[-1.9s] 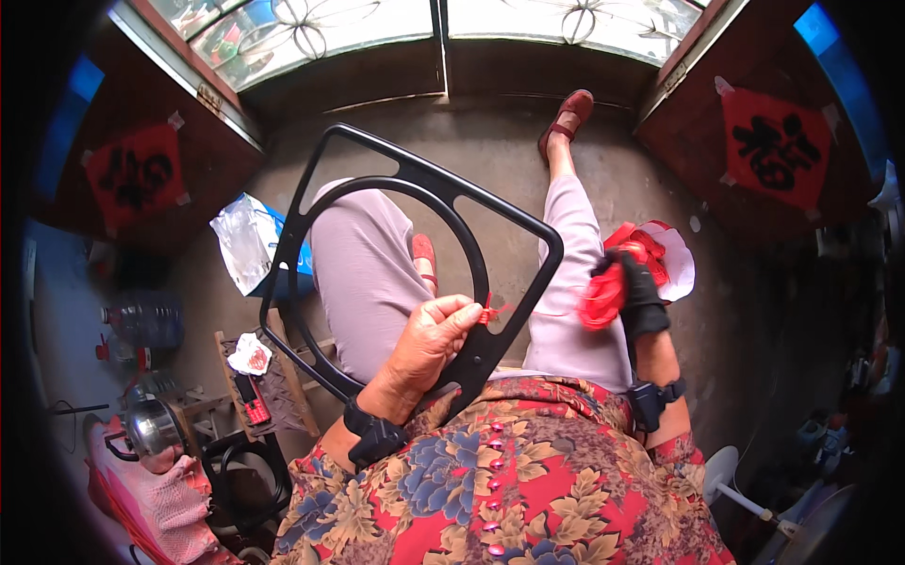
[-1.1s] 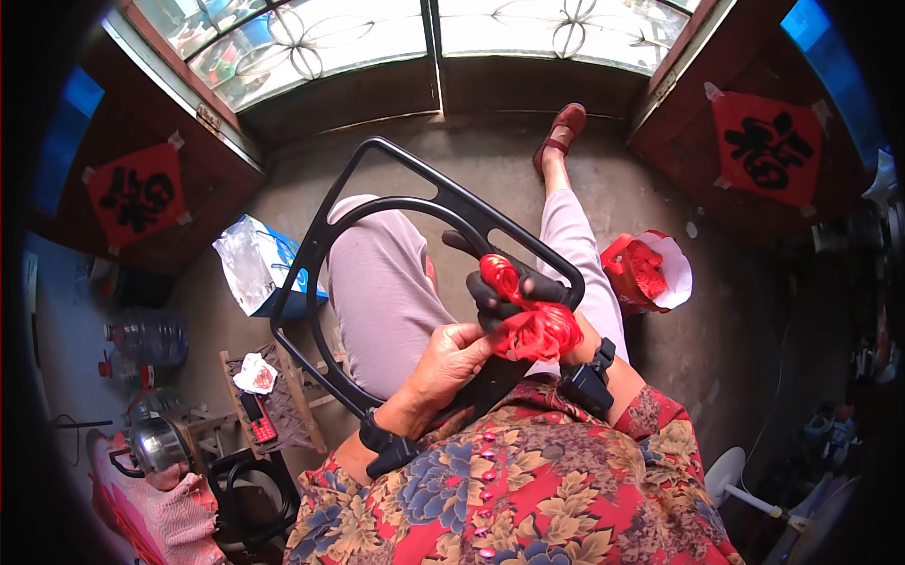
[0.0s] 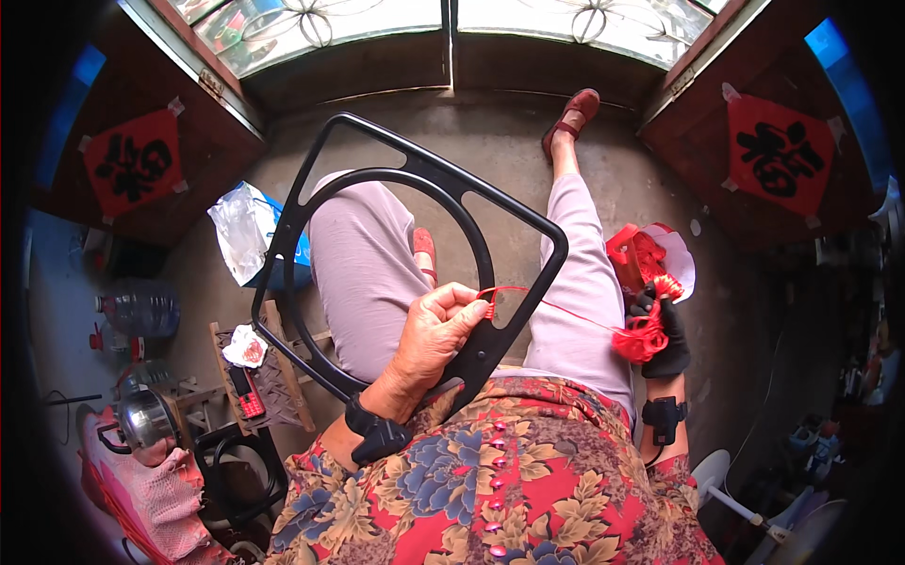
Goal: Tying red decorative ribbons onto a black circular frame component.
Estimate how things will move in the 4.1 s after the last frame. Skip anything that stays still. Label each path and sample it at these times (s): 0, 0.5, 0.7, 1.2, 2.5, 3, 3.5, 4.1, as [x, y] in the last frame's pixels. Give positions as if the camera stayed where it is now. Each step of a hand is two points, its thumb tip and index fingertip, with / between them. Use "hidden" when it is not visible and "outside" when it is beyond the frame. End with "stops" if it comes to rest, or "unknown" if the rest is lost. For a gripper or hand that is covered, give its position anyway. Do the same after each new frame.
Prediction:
bundle of red ribbon: [648, 325] [529, 298] [534, 300] [533, 299] [525, 291] [686, 325] [538, 303] [534, 301]
left hand: [482, 303]/[484, 303] [476, 298]/[479, 307] [477, 301]/[480, 307] [476, 302]/[480, 307] [490, 305]/[500, 318] [473, 296]/[481, 297] [480, 301]/[478, 309] [478, 294]/[480, 307]
right hand: [668, 294]/[651, 290] [503, 290]/[499, 282] [513, 289]/[512, 283] [510, 287]/[511, 277] [528, 259]/[502, 243] [711, 285]/[692, 282] [520, 282]/[509, 257] [513, 299]/[512, 280]

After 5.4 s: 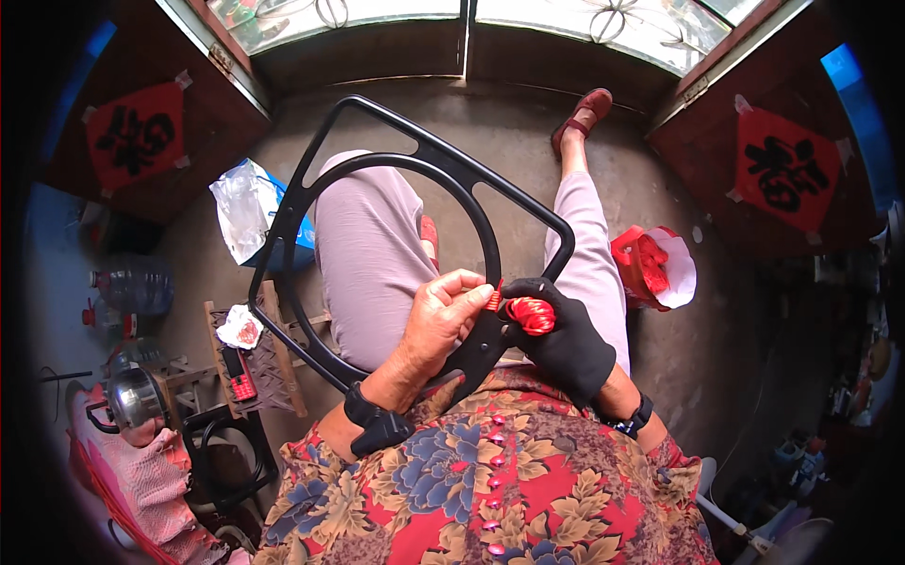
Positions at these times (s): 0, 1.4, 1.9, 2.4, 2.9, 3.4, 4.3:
bundle of red ribbon: [532, 315] [516, 324] [523, 319] [517, 319] [509, 327] [509, 300] [685, 316]
left hand: [488, 287]/[490, 289] [496, 302]/[503, 315] [496, 298]/[500, 314] stops
right hand: [506, 333]/[509, 290] [530, 314]/[517, 291] [529, 311]/[517, 292] [524, 308]/[513, 290] [515, 316]/[505, 296] [507, 298]/[502, 272] [718, 302]/[705, 294]

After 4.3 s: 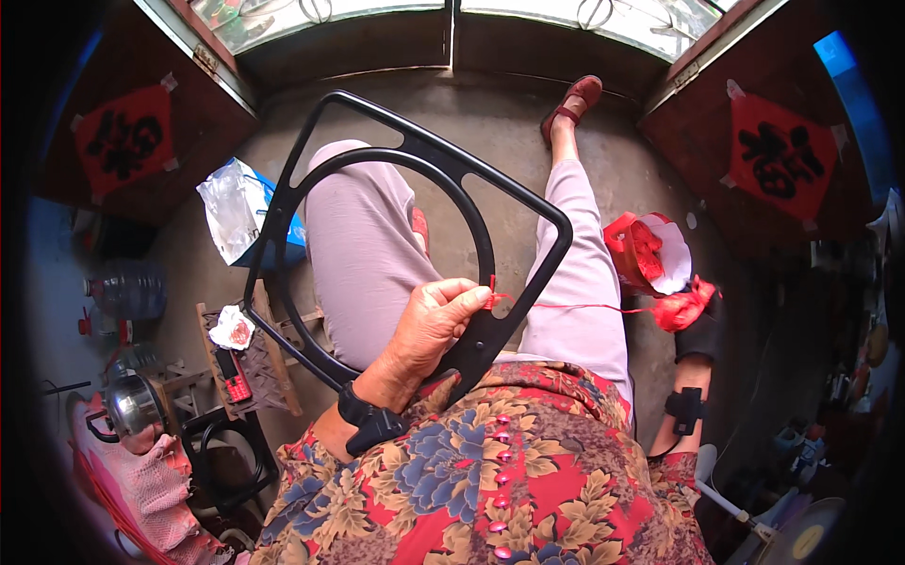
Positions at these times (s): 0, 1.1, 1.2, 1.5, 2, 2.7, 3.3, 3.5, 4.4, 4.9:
black frame with circular ring: [394, 249] [415, 248] [415, 247] [402, 249] [397, 247] [400, 249] [402, 249] [411, 250] [413, 251] [397, 248]
bundle of red ribbon: [683, 305] [542, 280] [536, 281] [608, 249] [702, 331] [538, 290] [544, 281] [515, 221] [537, 278] [691, 308]
left hand: [483, 293]/[490, 302] [508, 302]/[516, 302] [505, 299]/[512, 304] [495, 293]/[501, 302] [488, 292]/[490, 298] [486, 292]/[486, 292] [486, 291]/[486, 292] [498, 296]/[498, 301] [503, 296]/[510, 304] [486, 285]/[489, 285]
right hand: [716, 290]/[703, 282] [549, 258]/[515, 241] [546, 260]/[522, 242] [645, 249]/[635, 235] [724, 303]/[717, 294] [517, 273]/[515, 267] [532, 259]/[522, 252] [507, 243]/[520, 208] [538, 247]/[499, 229] [702, 281]/[692, 281]

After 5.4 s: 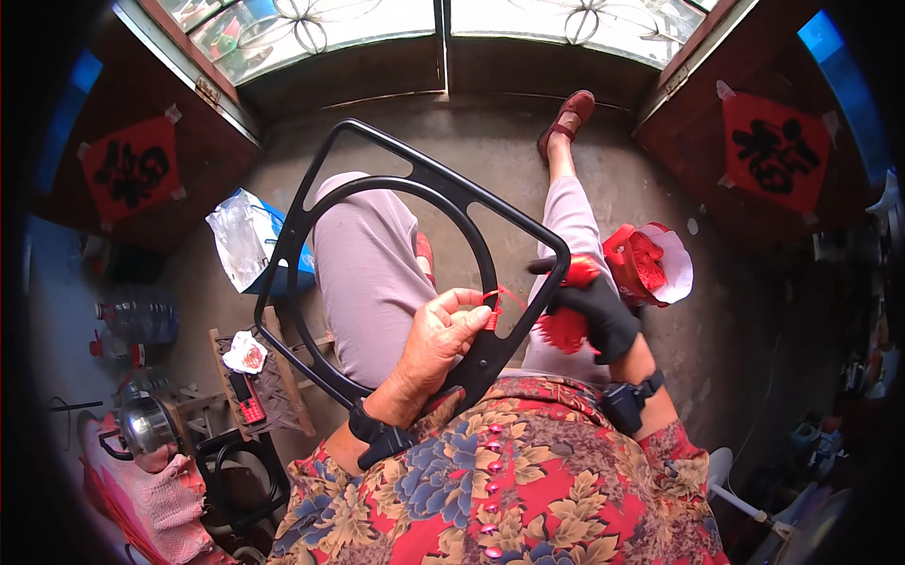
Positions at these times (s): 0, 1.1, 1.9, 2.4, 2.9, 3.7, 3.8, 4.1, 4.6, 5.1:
bundle of red ribbon: [568, 308] [545, 315] [522, 305] [606, 275] [684, 331] [530, 296] [529, 298] [538, 323] [552, 303] [483, 314]
left hand: [486, 310]/[487, 300] [483, 308]/[484, 307] [494, 323]/[505, 311] [482, 305]/[487, 315] [479, 303]/[484, 295] [482, 305]/[483, 293] [482, 306]/[483, 293] [482, 304]/[486, 294] [482, 303]/[485, 307] [472, 311]/[483, 304]
right hand: [556, 293]/[548, 269] [531, 303]/[528, 291] [522, 256]/[472, 248] [644, 246]/[618, 240] [701, 296]/[689, 297] [506, 302]/[504, 298] [503, 309]/[501, 304] [518, 322]/[514, 316] [552, 264]/[533, 265] [499, 224]/[439, 250]

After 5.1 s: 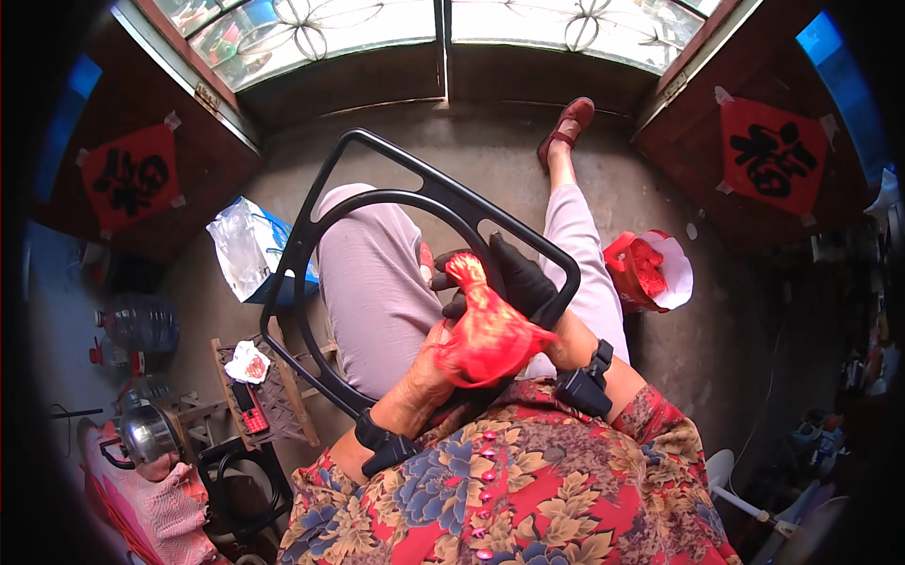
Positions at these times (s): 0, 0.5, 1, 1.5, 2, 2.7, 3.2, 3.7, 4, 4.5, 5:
black frame with circular ring: [406, 287] [399, 288] [385, 291] [395, 288] [422, 281] [406, 284] [402, 285] [404, 284] [398, 284] stops
bundle of red ribbon: [485, 325] [513, 305] [676, 316] [665, 339] [478, 261] [531, 276] [695, 333] [600, 314] [498, 322] [490, 348] [500, 318]
left hand: [475, 322]/[485, 315] [477, 319]/[489, 314] [462, 308]/[472, 309] [466, 305]/[475, 296] [502, 322]/[510, 328] [488, 314]/[495, 323] [480, 308]/[487, 309] [483, 311]/[487, 313] stops
right hand: [500, 237]/[441, 263] [511, 276]/[478, 262] [694, 272]/[678, 277] [679, 305]/[668, 316] [515, 257]/[502, 234] [584, 251]/[556, 239] [722, 298]/[701, 295] [571, 325]/[574, 301] [510, 316]/[504, 302] [510, 328]/[509, 320] [510, 314]/[496, 293]

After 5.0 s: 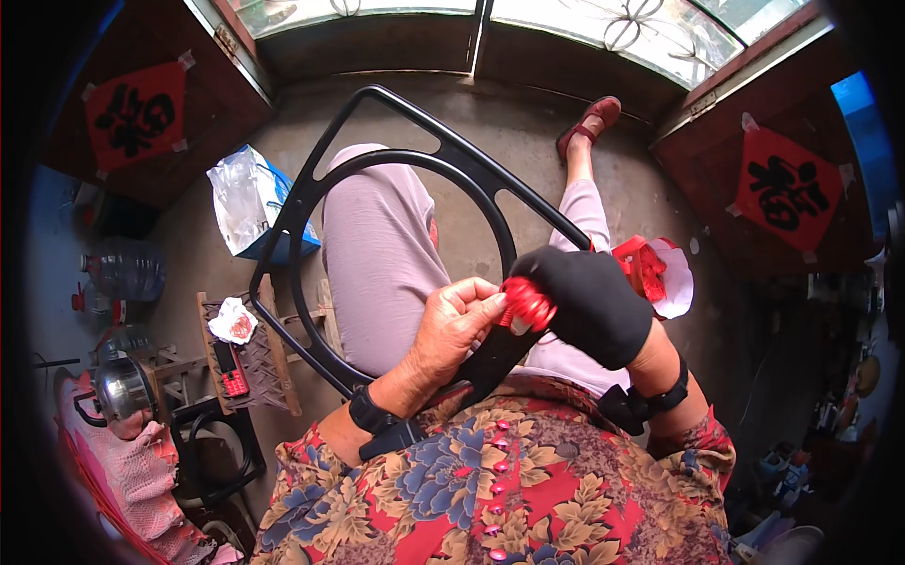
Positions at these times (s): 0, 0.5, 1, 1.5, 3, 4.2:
bundle of red ribbon: [526, 304] [514, 314] [620, 290] [554, 309] [525, 295] [676, 339]
right hand: [536, 301]/[526, 277] [533, 308]/[517, 289] [623, 249]/[620, 244] [539, 292]/[536, 285] [547, 245]/[501, 244] [701, 305]/[681, 304]

